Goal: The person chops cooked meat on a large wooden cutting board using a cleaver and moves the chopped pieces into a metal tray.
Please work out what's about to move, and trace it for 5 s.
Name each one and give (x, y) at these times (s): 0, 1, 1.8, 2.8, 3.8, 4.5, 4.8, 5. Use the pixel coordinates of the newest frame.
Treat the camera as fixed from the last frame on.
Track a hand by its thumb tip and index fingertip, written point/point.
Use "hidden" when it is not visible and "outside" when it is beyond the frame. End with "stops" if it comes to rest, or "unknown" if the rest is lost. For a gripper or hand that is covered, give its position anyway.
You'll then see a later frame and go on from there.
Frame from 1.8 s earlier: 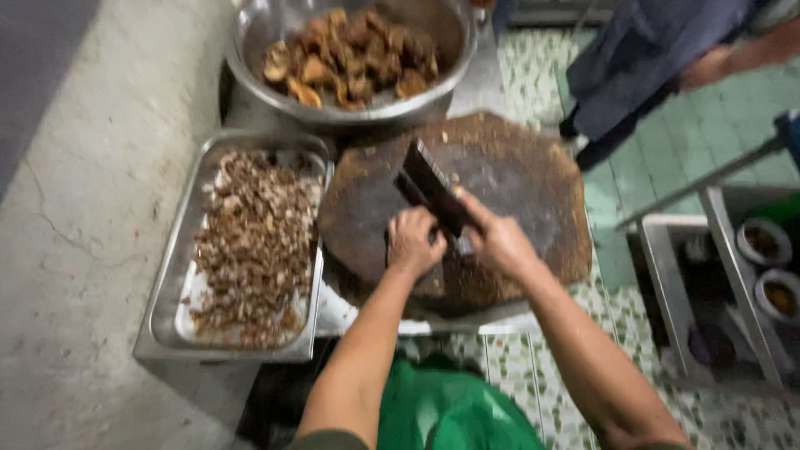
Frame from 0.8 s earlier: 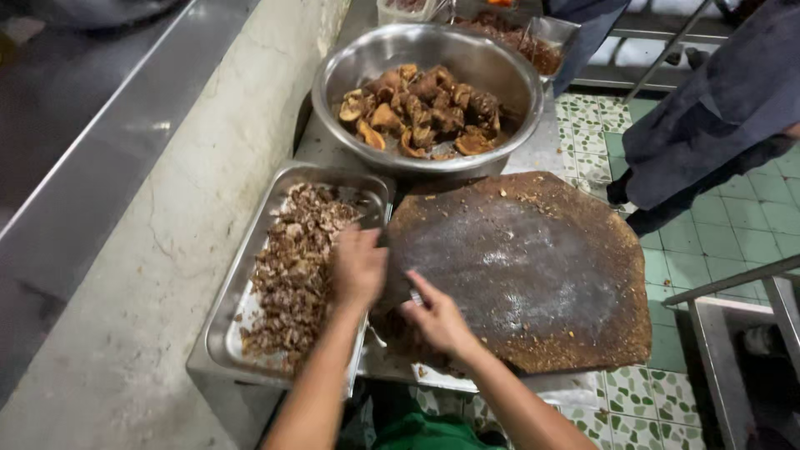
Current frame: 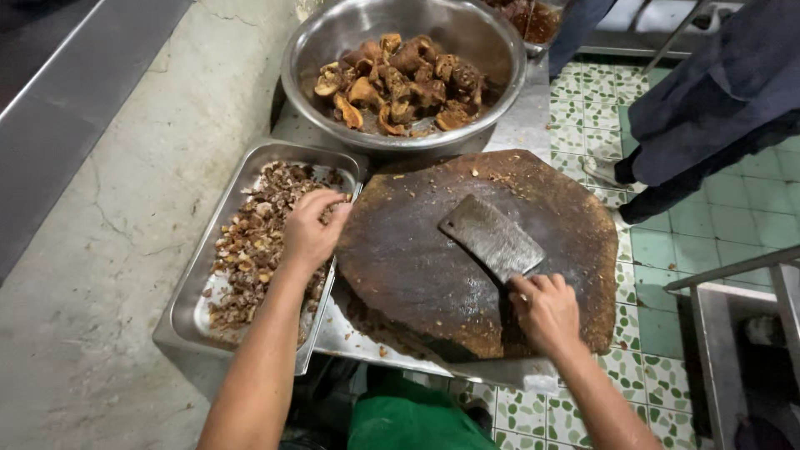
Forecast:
steel meat cleaver: (498, 245) (501, 261) (507, 245) (584, 274) (508, 172) (499, 196) (471, 236) (498, 195)
reddish-brown piece of cooked meat: hidden hidden (426, 94) (480, 266) (461, 259) (460, 268) (455, 270) (462, 265)
left hand: (346, 207)/(338, 198) (417, 108)/(429, 79) (413, 78)/(415, 82) (449, 285)/(455, 268) (441, 265)/(438, 255) (434, 264)/(437, 253) stops
right hand: (512, 293)/(513, 274) (500, 298)/(536, 268) (513, 288)/(541, 262) (610, 353)/(618, 321) (528, 246)/(537, 221) (524, 248)/(526, 202) (491, 282)/(488, 241) (528, 267)/(534, 220)

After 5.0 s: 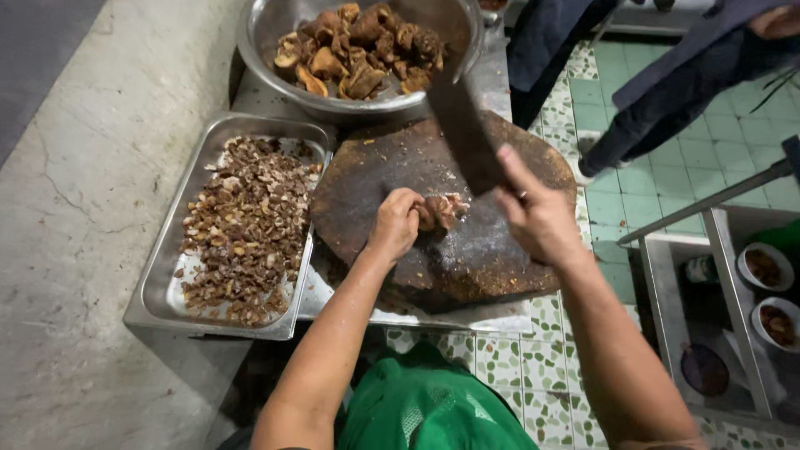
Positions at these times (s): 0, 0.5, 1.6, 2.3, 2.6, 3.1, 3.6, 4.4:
steel meat cleaver: (469, 138) (471, 129) (455, 112) (430, 198) (440, 141) (424, 149) (422, 142) (431, 129)
reddish-brown piece of cooked meat: (439, 211) (443, 210) (440, 211) (436, 207) (431, 212) stops
left hand: (412, 210)/(418, 202) (412, 214)/(420, 206) (418, 226)/(422, 223) (411, 229)/(415, 225) (413, 232)/(415, 224) (407, 236)/(408, 230) (408, 241)/(409, 237) (403, 249)/(411, 240)
right hand: (500, 200)/(503, 154) (499, 192)/(506, 141) (485, 204)/(488, 157) (451, 235)/(445, 196) (474, 230)/(469, 185) (461, 229)/(449, 187) (458, 219)/(455, 185) (468, 215)/(454, 195)

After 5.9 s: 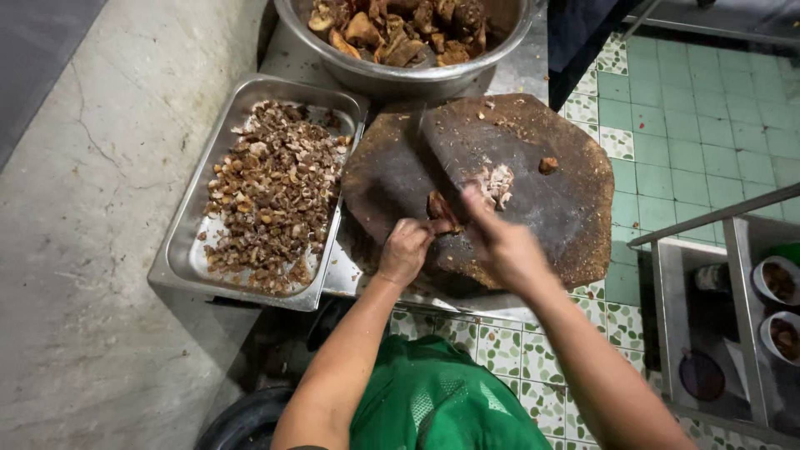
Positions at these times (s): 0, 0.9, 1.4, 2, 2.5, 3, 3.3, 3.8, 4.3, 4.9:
steel meat cleaver: (446, 160) (430, 198) (433, 195) (526, 176) (504, 168) (575, 205) (573, 201) (571, 177) (541, 145) (525, 149)
reddish-brown piece of cooked meat: (462, 200) (475, 196) (477, 194) (471, 204) (472, 206) (486, 203) (494, 191) (503, 202) stops
left hand: (430, 237)/(429, 234) (423, 234)/(425, 230) (421, 237)/(423, 235) (437, 231)/(449, 180) (471, 235)/(447, 198) (491, 252)/(480, 192) (498, 215)/(497, 160) (502, 231)/(497, 203) (505, 246)/(501, 201) (502, 242)/(500, 204)
right hand: (468, 223)/(458, 180) (468, 242)/(456, 200) (461, 252)/(456, 210) (540, 236)/(532, 198) (536, 210)/(526, 177) (580, 251)/(602, 215) (575, 255)/(597, 217) (586, 247)/(604, 202) (566, 208)/(574, 163) (555, 219)/(553, 176)

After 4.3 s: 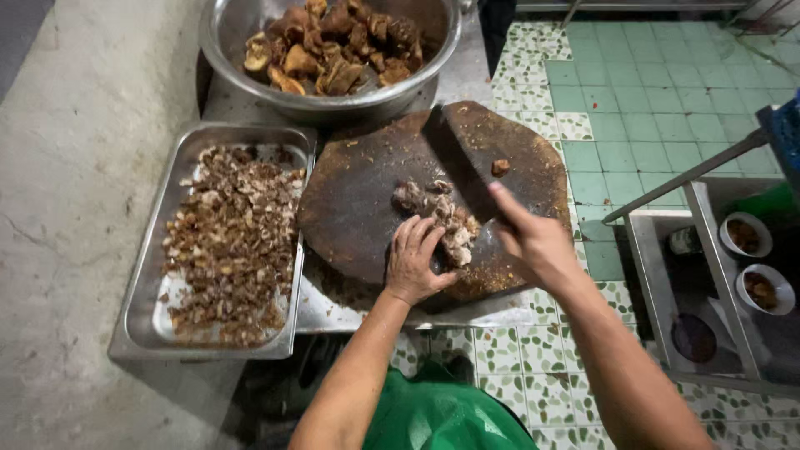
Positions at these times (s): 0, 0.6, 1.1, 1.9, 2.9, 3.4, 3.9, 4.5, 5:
steel meat cleaver: (462, 169) (449, 174) (441, 197) (422, 187) (413, 160) (426, 168) (402, 198) (391, 192) (384, 189)
reddish-brown piece of cooked meat: (441, 220) (439, 223) (432, 221) (423, 221) (409, 223) (430, 224) (417, 235) (415, 246) (414, 227)
left hand: (454, 269)/(441, 226) (453, 264)/(441, 228) (450, 261)/(435, 230) (446, 256)/(426, 231) (401, 238)/(369, 209) (425, 239)/(395, 197) (405, 245)/(395, 228) (404, 249)/(388, 237) (404, 249)/(384, 241)
right hand: (499, 226)/(497, 181) (492, 239)/(481, 196) (474, 230)/(466, 203) (468, 241)/(456, 215) (444, 211)/(435, 170) (449, 214)/(447, 173) (433, 222)/(433, 217) (432, 244)/(419, 205) (427, 251)/(412, 213)

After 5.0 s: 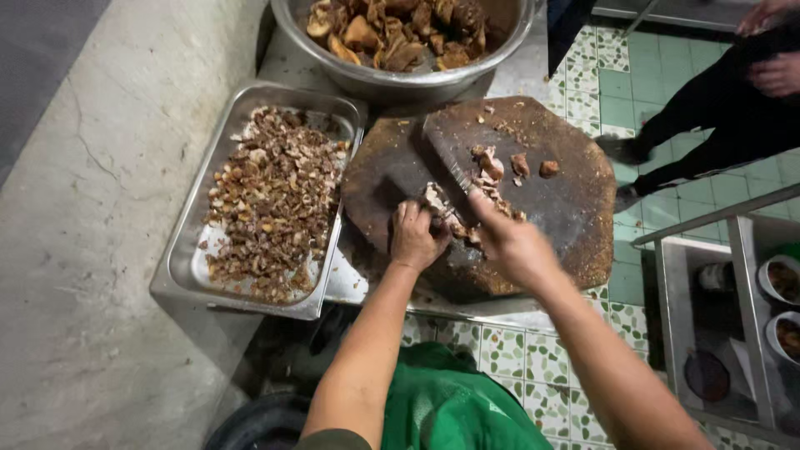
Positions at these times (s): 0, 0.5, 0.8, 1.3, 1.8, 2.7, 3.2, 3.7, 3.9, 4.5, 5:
steel meat cleaver: (448, 165) (440, 195) (529, 161) (492, 200) (497, 194) (526, 160) (544, 124) (506, 147) (514, 139) (474, 153) (555, 158)
left hand: (449, 230)/(431, 218) (438, 223)/(429, 211) (463, 245)/(441, 215) (484, 255)/(475, 229) (483, 249)/(477, 233) (457, 218)/(433, 193) (465, 221)/(446, 193) (464, 226)/(441, 200) (462, 226)/(441, 201) (457, 225)/(434, 196) (454, 251)/(432, 176)
right hand: (479, 234)/(471, 193) (473, 237)/(462, 195) (558, 238)/(559, 192) (526, 255)/(523, 209) (526, 259)/(525, 214) (558, 245)/(557, 200) (571, 201)/(576, 153) (542, 193)/(532, 154) (544, 184)/(536, 144) (504, 198)/(494, 162) (564, 208)/(567, 169)

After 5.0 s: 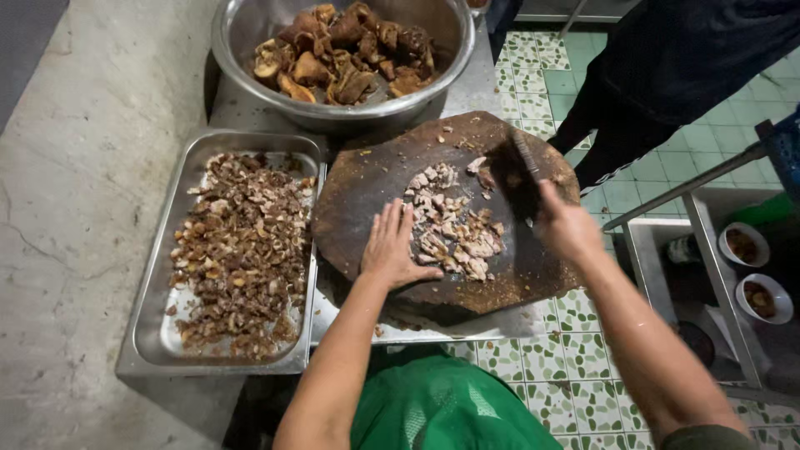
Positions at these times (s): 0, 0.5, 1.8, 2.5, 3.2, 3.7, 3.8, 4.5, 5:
steel meat cleaver: (525, 169) (502, 175) (504, 251) (461, 180) (419, 168) (415, 186) (402, 193) (380, 207) (382, 200)
reddish-brown piece of cooked meat: (452, 225) (452, 225) (443, 208) (440, 217) (433, 220) (441, 214) (449, 207) stops
left hand: (440, 277)/(405, 204) (424, 254)/(399, 176) (473, 223)/(428, 182) (438, 255)/(413, 200) (423, 253)/(408, 215) (420, 248)/(409, 225) (414, 254)/(410, 222) (396, 254)/(391, 231) (385, 253)/(376, 233)
right hand: (542, 217)/(539, 177) (513, 240)/(526, 198) (528, 296)/(532, 257) (494, 246)/(486, 200) (450, 230)/(446, 181) (446, 234)/(439, 245) (436, 250)/(430, 209) (421, 255)/(409, 213) (419, 255)/(410, 215)

